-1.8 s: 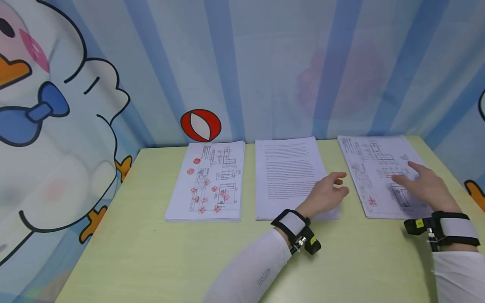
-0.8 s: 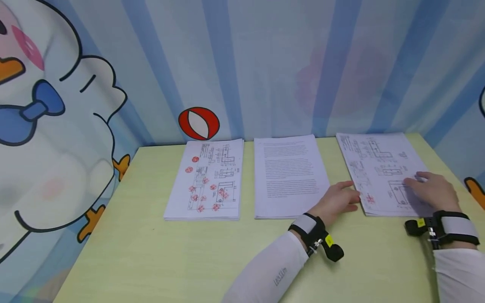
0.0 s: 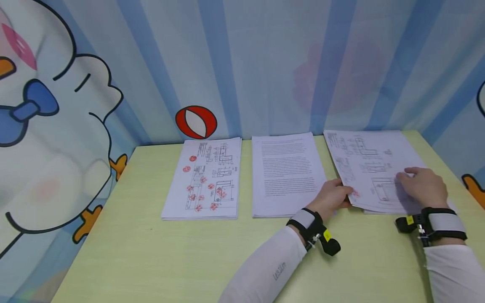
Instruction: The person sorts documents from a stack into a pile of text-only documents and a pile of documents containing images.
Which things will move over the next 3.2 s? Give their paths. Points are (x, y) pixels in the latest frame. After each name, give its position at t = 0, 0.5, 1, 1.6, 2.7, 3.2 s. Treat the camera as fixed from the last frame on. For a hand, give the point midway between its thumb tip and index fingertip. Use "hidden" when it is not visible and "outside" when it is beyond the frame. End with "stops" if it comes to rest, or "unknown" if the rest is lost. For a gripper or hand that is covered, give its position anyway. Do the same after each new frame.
technical drawing sheet with red stamp: (376, 169) (367, 168) (360, 167) (344, 153) (257, 144) (217, 159)
left hand: (347, 183) (342, 183) (334, 179) (311, 169) (225, 164) (188, 173)
right hand: (392, 172) (388, 170) (381, 170) (363, 156) (279, 160) (243, 170)

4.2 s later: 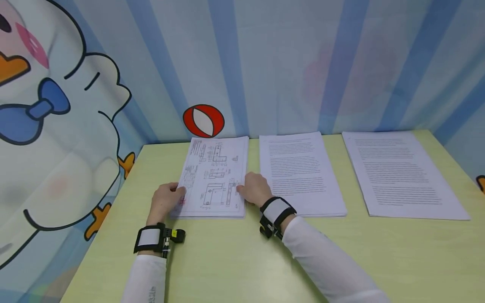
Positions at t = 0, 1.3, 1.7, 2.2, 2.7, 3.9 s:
left hand: (186, 184) (283, 171) (320, 176) (345, 180) (355, 185) (355, 182)
right hand: (241, 185) (313, 154) (352, 156) (390, 158) (407, 167) (411, 171)

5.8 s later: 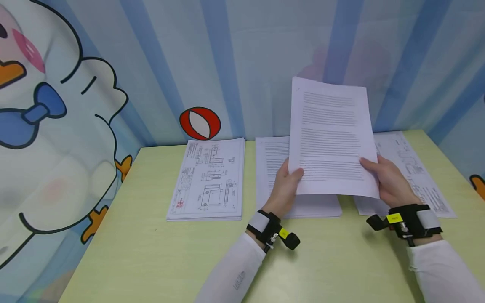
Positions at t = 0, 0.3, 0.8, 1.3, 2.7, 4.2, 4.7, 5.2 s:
text-only sheet: (331, 138) (314, 146) (296, 169) (295, 173) stops
unstamped technical drawing sheet: (401, 167) (401, 167) (401, 167) (401, 167) (401, 167) (386, 171) (386, 170) (381, 161)
left hand: (298, 160) (283, 167) (263, 181) (260, 184) (301, 168) (349, 181) stops
right hand: (348, 153) (336, 158) (321, 171) (323, 177) (346, 161) (400, 167) (394, 165) unknown

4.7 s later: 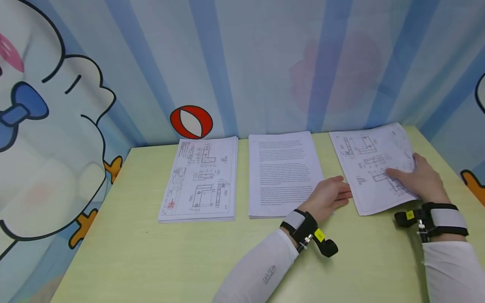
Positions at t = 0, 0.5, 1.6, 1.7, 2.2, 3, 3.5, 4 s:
unstamped technical drawing sheet: (378, 167) (373, 159) (297, 136) (284, 135) (241, 142) (205, 170) (203, 175) (204, 177)
left hand: (340, 180) (342, 178) (267, 159) (255, 159) (213, 164) (181, 180) (174, 186) (175, 188)

